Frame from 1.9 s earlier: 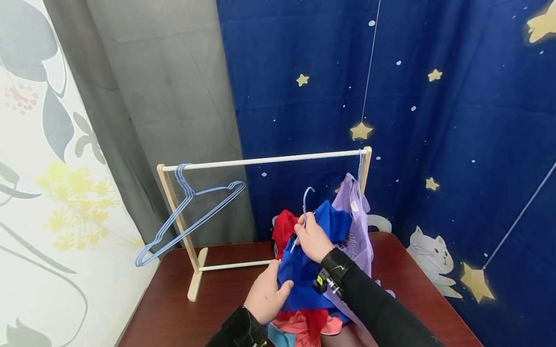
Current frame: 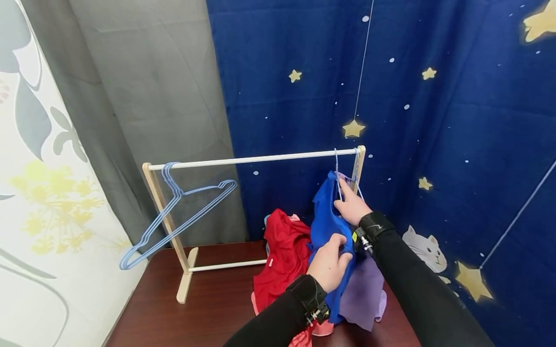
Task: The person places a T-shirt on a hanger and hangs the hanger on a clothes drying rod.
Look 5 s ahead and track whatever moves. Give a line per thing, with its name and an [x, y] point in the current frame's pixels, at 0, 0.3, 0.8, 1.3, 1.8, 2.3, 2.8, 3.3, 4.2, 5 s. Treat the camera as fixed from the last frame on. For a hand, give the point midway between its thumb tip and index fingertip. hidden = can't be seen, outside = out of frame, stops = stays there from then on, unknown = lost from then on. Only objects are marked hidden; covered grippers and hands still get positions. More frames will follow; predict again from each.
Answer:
left hand: [353, 248] [357, 255] [351, 261] [327, 265] [277, 270] [230, 262] [176, 222] [159, 224] [184, 238] [195, 239]
right hand: [343, 189] [344, 192] [342, 196] [305, 216] [300, 238] [304, 248] [305, 253] [307, 255] [306, 259] [304, 261]

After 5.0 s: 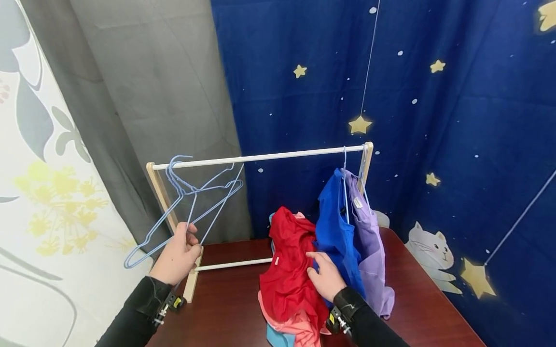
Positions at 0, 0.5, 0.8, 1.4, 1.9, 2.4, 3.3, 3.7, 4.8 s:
red T-shirt: [288, 265] [288, 265] [288, 265] [283, 267] [280, 265] [279, 266] [284, 271] [285, 275] [292, 283]
light blue wire hanger: [196, 191] [222, 224] [233, 233] [241, 240] [244, 243] [245, 245] [244, 248] [254, 254] [280, 238]
left hand: [201, 239] [220, 270] [229, 278] [237, 283] [239, 285] [239, 287] [242, 294] [247, 301] [274, 278]
right hand: [311, 260] [293, 253] [284, 250] [282, 247] [291, 248] [294, 248] [305, 224] [304, 220] [289, 232]

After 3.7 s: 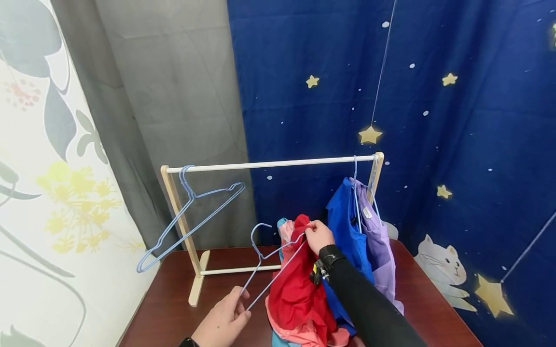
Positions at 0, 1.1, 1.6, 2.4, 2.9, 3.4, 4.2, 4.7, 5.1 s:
red T-shirt: [296, 280] [301, 284] [303, 286] [301, 282] [296, 285] [294, 288] [303, 296] stops
light blue wire hanger: [262, 259] [288, 244] [289, 240] [297, 229] [307, 221] [306, 220] [294, 235] stops
left hand: [254, 306] [281, 284] [286, 281] [276, 280] [262, 295] [259, 288] [285, 265] [282, 272] [283, 270]
right hand: [312, 227] [297, 239] [294, 239] [296, 234] [307, 224] [306, 224] [293, 235] [296, 232] [298, 227]

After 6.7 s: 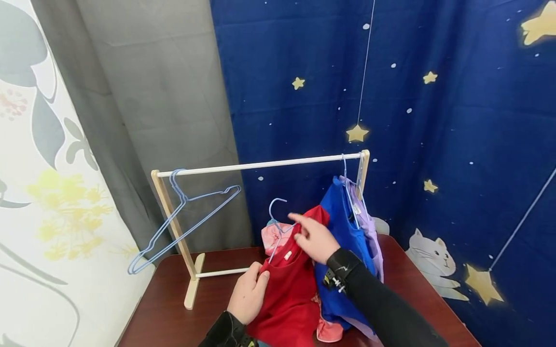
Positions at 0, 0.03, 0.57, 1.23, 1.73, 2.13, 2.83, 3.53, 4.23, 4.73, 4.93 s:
red T-shirt: [291, 289] [291, 289] [300, 282] [315, 238] stops
light blue wire hanger: [281, 231] [282, 231] [303, 213] [319, 177] [327, 183] stops
left hand: [272, 274] [273, 274] [292, 278] [332, 244] [338, 241] [337, 246] [269, 264] [172, 228] [165, 227] [171, 236] [177, 250]
right hand: [299, 224] [295, 227] [302, 217] [322, 178] [331, 187] [328, 192] [284, 241] [300, 254] [299, 261] [298, 267] [297, 268]

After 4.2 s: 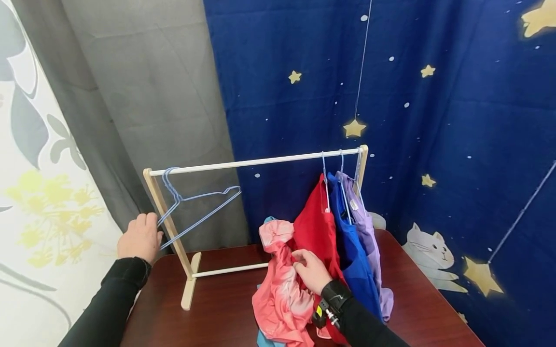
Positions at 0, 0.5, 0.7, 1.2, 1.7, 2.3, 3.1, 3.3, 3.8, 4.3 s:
pink T-shirt: [282, 289] [282, 289] [282, 289] [282, 289] [282, 289] [271, 277] [270, 276] [273, 281] [279, 289] [285, 295]
light blue wire hanger: [182, 200] [182, 200] [184, 200] [185, 197] [211, 229] [224, 239] [232, 246] [231, 245] [235, 252] [242, 265]
left hand: [160, 228] [166, 237] [172, 251] [182, 252] [203, 283] [219, 291] [226, 296] [227, 297] [225, 308] [227, 323]
right hand: [298, 259] [297, 265] [296, 267] [290, 270] [265, 270] [291, 250] [288, 250] [292, 253] [295, 231] [301, 228]

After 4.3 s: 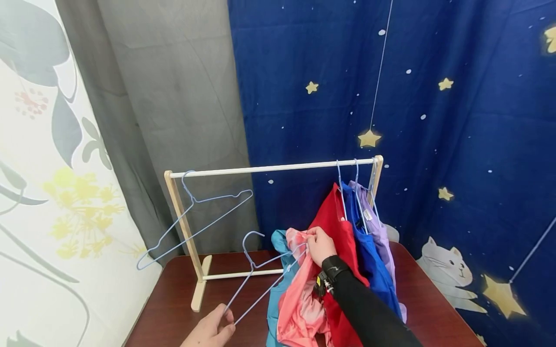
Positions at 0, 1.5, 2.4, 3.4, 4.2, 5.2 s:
pink T-shirt: [300, 296] [301, 302] [301, 302] [299, 309] [293, 305] [297, 311]
light blue wire hanger: [254, 268] [287, 241] [298, 234] [314, 228] [311, 233] [305, 236]
left hand: [238, 325] [285, 299] [297, 290] [273, 319] [270, 272] [283, 295]
right hand: [313, 235] [291, 241] [300, 237] [315, 227] [311, 235] [306, 237]

